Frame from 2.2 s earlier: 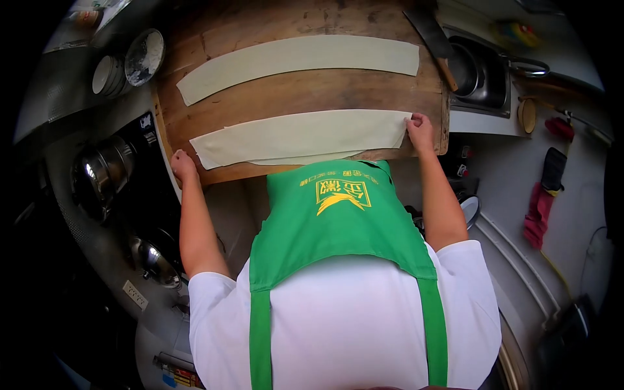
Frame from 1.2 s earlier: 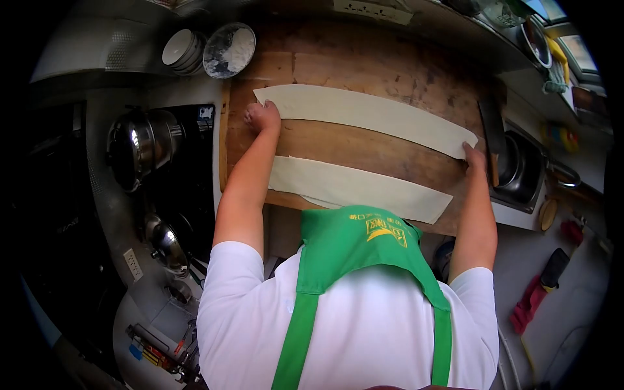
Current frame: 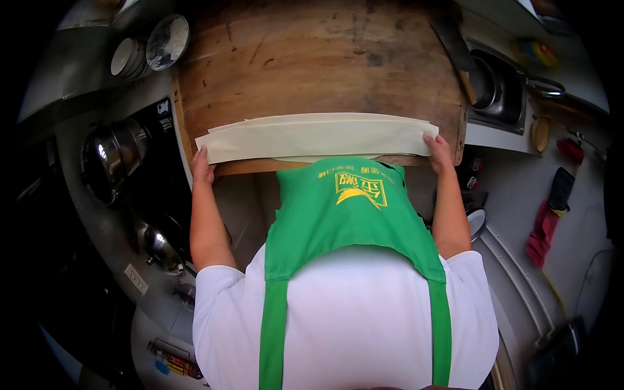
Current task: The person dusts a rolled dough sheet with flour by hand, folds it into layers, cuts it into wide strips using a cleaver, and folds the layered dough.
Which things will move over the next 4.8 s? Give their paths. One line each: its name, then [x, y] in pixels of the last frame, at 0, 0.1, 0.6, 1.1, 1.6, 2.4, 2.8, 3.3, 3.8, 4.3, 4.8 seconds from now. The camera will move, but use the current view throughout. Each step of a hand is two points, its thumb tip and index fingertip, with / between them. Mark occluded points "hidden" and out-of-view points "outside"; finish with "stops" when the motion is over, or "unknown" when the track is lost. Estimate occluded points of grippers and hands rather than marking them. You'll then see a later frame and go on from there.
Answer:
layered stack of dough strips: [318, 119] [318, 119] [318, 119] [293, 136] [291, 137] [314, 133] [322, 136] [341, 133] [389, 109] [277, 61] [222, 93]
left hand: [201, 146]/[205, 142] [197, 146]/[201, 142] [253, 121]/[246, 112] [278, 113]/[265, 116] [266, 130]/[251, 132] [249, 130]/[237, 136] [251, 135]/[236, 136] [244, 145]/[236, 134] [302, 83]/[295, 79] [209, 69]/[204, 70] [175, 132]/[174, 134]
right hand: [423, 133]/[421, 130] [422, 133]/[419, 130] [429, 132]/[433, 130] [374, 125]/[385, 115] [371, 133]/[375, 120] [372, 129]/[385, 115] [381, 133]/[390, 120] [399, 140]/[402, 124] [453, 122]/[459, 119] [384, 56]/[392, 55] [320, 80]/[329, 74]

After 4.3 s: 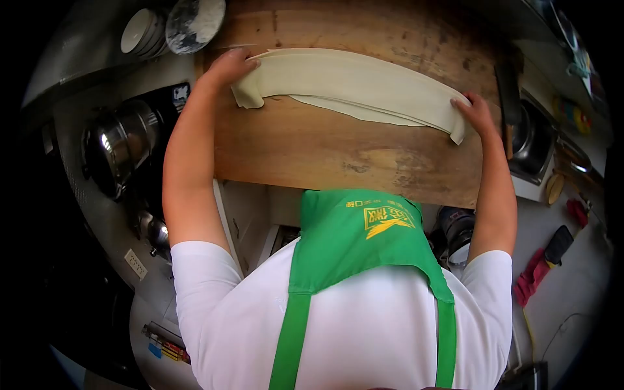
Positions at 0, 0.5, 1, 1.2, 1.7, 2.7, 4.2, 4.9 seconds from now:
layered stack of dough strips: [353, 83] [286, 99] [328, 116] [338, 69] [343, 96] [374, 85] [398, 96] [376, 86]
left hand: [260, 60]/[251, 57] [204, 122]/[202, 123] [234, 87]/[227, 89] [235, 61]/[228, 64] [233, 90]/[227, 90] [240, 37]/[231, 45] [319, 42]/[308, 38] [304, 38]/[292, 46]
right hand: [456, 104]/[462, 103] [388, 113]/[397, 106] [431, 98]/[436, 95] [447, 79]/[451, 80] [453, 136]/[455, 135] [481, 119]/[479, 117] [473, 130]/[474, 125] [480, 117]/[479, 112]

